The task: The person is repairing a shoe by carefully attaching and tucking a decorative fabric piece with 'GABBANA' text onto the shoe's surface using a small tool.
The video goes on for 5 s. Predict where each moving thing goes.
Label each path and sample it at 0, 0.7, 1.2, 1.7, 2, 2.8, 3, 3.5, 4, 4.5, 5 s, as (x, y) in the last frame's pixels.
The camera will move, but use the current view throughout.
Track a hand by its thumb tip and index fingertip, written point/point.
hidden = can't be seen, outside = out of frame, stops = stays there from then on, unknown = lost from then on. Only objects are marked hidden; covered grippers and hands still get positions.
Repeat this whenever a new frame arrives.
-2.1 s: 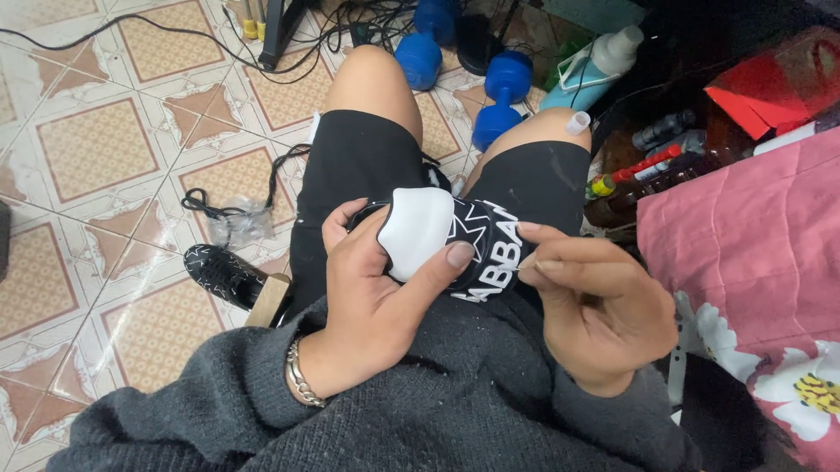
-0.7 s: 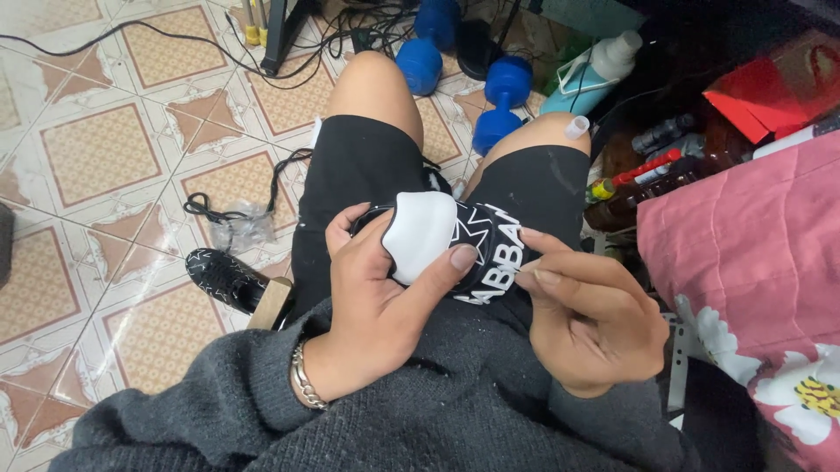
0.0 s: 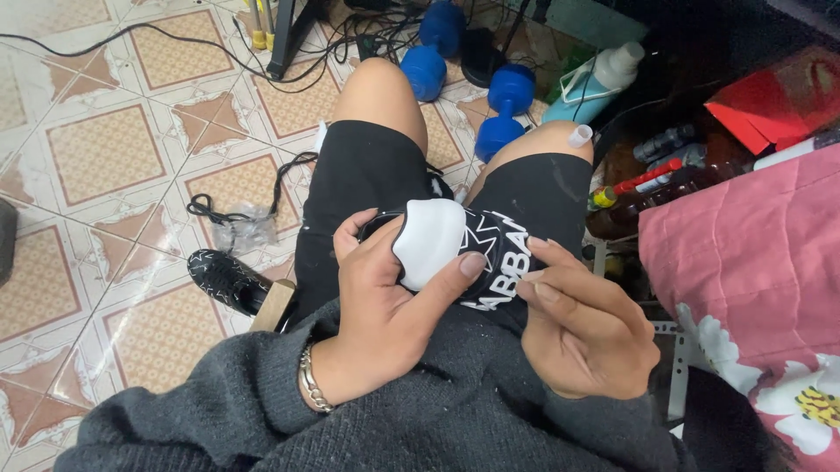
black and white GABBANA sneaker: (461, 256) (463, 256) (433, 223) (404, 198) (382, 184) (479, 249) (474, 261) (480, 311) (488, 307) (497, 310) (499, 319)
thin cotton swab: (528, 279) (522, 280) (629, 256) (566, 221) (556, 216) (543, 186) (533, 182) (565, 209) (589, 280) (590, 296) (620, 308)
left hand: (474, 263)/(464, 250) (476, 264)/(465, 248) (423, 236)/(424, 218) (375, 209)/(399, 198) (323, 163)/(355, 173) (462, 328)/(479, 281) (446, 307)/(426, 300) (485, 332)/(491, 251) (510, 328)/(493, 241) (518, 330)/(507, 244) (513, 343)/(507, 265)
right hand: (521, 273)/(544, 294) (519, 276)/(542, 290) (643, 263)/(660, 271) (581, 228)/(580, 225) (567, 225)/(568, 221) (558, 190)/(534, 191) (548, 187)/(524, 188) (566, 209)/(571, 205) (586, 293)/(600, 276) (575, 292)/(586, 294) (609, 303)/(634, 297)

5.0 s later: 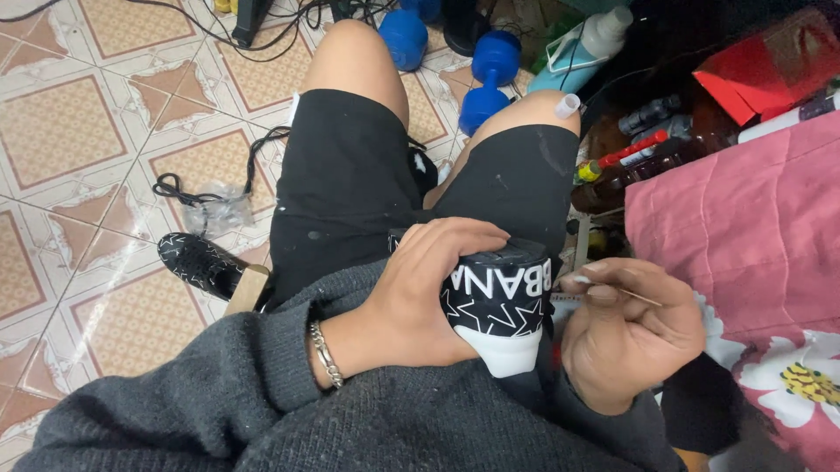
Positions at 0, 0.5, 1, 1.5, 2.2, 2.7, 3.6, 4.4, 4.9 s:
black and white GABBANA sneaker: (488, 302) (493, 285) (491, 254) (483, 251) (479, 251) (479, 252) (481, 254) (479, 257) (475, 259)
thin cotton swab: (612, 288) (603, 296) (580, 267) (551, 304) (543, 304) (542, 302) (549, 303) (581, 308) (561, 295)
left hand: (502, 326)/(497, 245) (513, 319)/(507, 235) (508, 320)/(476, 213) (500, 310)/(490, 207) (496, 309)/(493, 211) (500, 308)/(495, 213) (503, 309)/(498, 214) (503, 316)/(497, 222) (506, 316)/(501, 222)
right hand: (601, 283)/(626, 277) (594, 295)/(686, 304) (555, 264)/(609, 272) (529, 293)/(592, 298) (519, 293)/(598, 317) (519, 299)/(582, 327) (521, 297)/(583, 330) (554, 294)/(646, 326) (530, 308)/(601, 341)

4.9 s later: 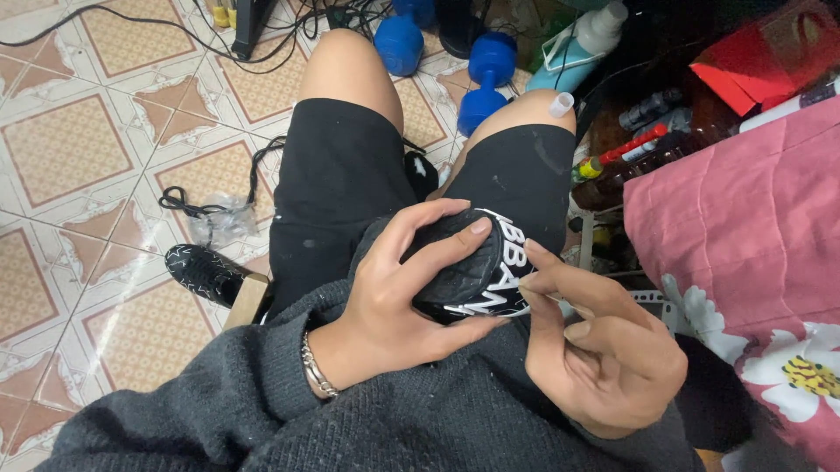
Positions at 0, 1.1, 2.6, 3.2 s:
thin cotton swab: (551, 298) (550, 289) (573, 279) (565, 284)
left hand: (499, 321)/(487, 227) (495, 317)/(489, 226) (497, 334)/(486, 247) (495, 337)/(492, 252)
right hand: (522, 312)/(592, 342) (533, 276)/(582, 325) (548, 286)/(644, 294) (540, 295)/(615, 317)

